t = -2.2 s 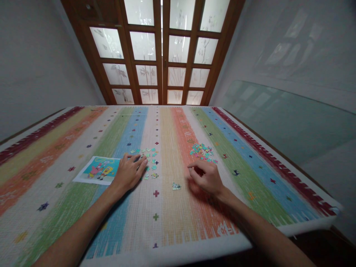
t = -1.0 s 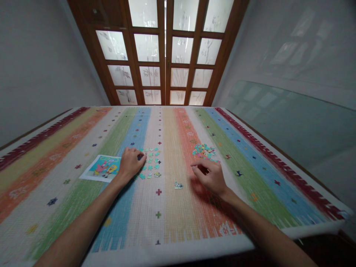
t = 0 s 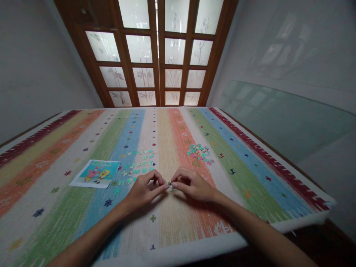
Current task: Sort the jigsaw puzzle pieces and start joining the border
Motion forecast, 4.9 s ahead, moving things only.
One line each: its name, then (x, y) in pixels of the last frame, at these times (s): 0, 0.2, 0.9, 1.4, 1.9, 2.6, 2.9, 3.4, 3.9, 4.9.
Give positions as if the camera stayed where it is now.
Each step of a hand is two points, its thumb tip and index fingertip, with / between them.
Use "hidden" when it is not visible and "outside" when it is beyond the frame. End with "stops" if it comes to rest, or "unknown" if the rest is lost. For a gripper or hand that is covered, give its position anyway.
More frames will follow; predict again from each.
teal jigsaw edge piece: (170, 184) (170, 186) (178, 187) stops
left hand: (167, 185)/(161, 188) (169, 189)/(161, 190) (170, 202)/(174, 195) stops
right hand: (173, 185)/(175, 187) (173, 187)/(175, 188) (181, 186)/(180, 188) (183, 186)/(182, 187) (182, 185)/(181, 187) (180, 190)/(180, 187) stops

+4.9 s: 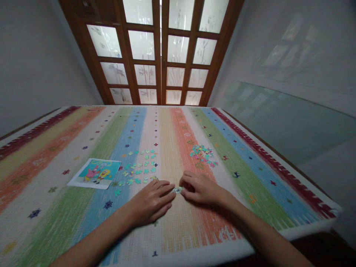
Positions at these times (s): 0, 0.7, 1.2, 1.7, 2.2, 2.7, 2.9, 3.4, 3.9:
green patterned jigsaw edge piece: hidden hidden (153, 178) (153, 178) (153, 178) (153, 180) (153, 181) (153, 183) (165, 193)
left hand: (170, 204)/(177, 197) (170, 204)/(178, 197) (169, 203)/(176, 198) (169, 204)/(176, 198) (169, 203)/(177, 197) (152, 182)/(156, 179) (153, 182)/(156, 179) (153, 184)/(154, 184) (163, 192)/(164, 194)

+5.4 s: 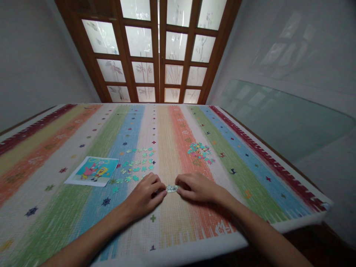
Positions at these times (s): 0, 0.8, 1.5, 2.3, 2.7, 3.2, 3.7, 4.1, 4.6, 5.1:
yellow-green jigsaw edge piece: hidden hidden hidden hidden hidden hidden (131, 170) (131, 172) (155, 191) (160, 189)
left hand: (165, 191)/(165, 194) (166, 191)/(166, 194) (165, 191)/(165, 193) (163, 193)/(166, 188) (132, 174)/(131, 173) (129, 172)/(129, 175) (130, 173)/(127, 172) (130, 173)/(128, 173) (153, 190)/(152, 193) (159, 190)/(161, 190)

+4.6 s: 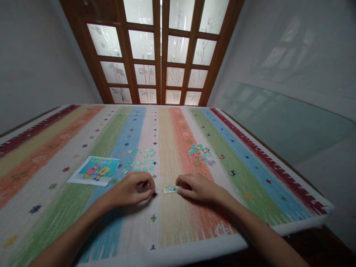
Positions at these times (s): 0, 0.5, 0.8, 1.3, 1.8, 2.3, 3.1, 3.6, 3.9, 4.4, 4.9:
yellow-green jigsaw edge piece: (156, 191) (161, 189) stops
left hand: (153, 190)/(153, 193) (159, 191)/(162, 191) (160, 191)/(164, 190) (160, 191)/(165, 190) (161, 191)/(163, 194) (161, 192)/(163, 194) (161, 193)/(162, 194) (161, 193)/(163, 193) (161, 193)/(163, 193) (159, 193)/(160, 194) (145, 171)/(146, 171)

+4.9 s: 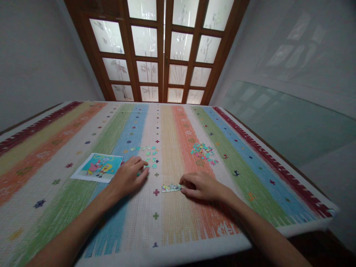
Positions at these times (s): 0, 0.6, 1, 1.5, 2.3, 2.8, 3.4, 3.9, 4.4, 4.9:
light teal jigsaw edge piece: hidden (140, 160) (140, 160) (141, 161) (157, 176) (160, 188) stops
left hand: (147, 168)/(148, 169) (140, 161)/(143, 160) (140, 161)/(142, 161) (141, 161)/(140, 163) (155, 178)/(156, 178) (160, 188)/(161, 191) (159, 189)/(161, 191) (160, 189)/(161, 192) (161, 192)/(160, 192) (160, 193)/(160, 193)

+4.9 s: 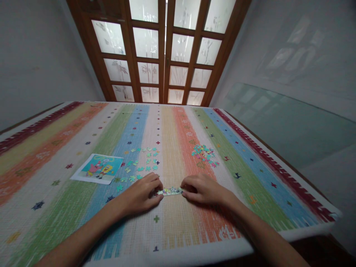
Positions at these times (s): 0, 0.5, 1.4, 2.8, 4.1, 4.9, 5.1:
turquoise jigsaw piece: hidden hidden hidden (146, 153) (154, 159) (174, 191) (178, 185)
left hand: (161, 195)/(160, 195) (163, 194)/(160, 196) (158, 180)/(158, 178) (145, 156)/(143, 156) (152, 162)/(153, 158) (174, 194)/(171, 197) (171, 194)/(170, 196)
right hand: (184, 194)/(183, 193) (184, 194)/(183, 193) (185, 194)/(183, 193) (185, 195)/(182, 192) (182, 191)/(181, 190) (176, 193)/(177, 193) (180, 187)/(179, 188)

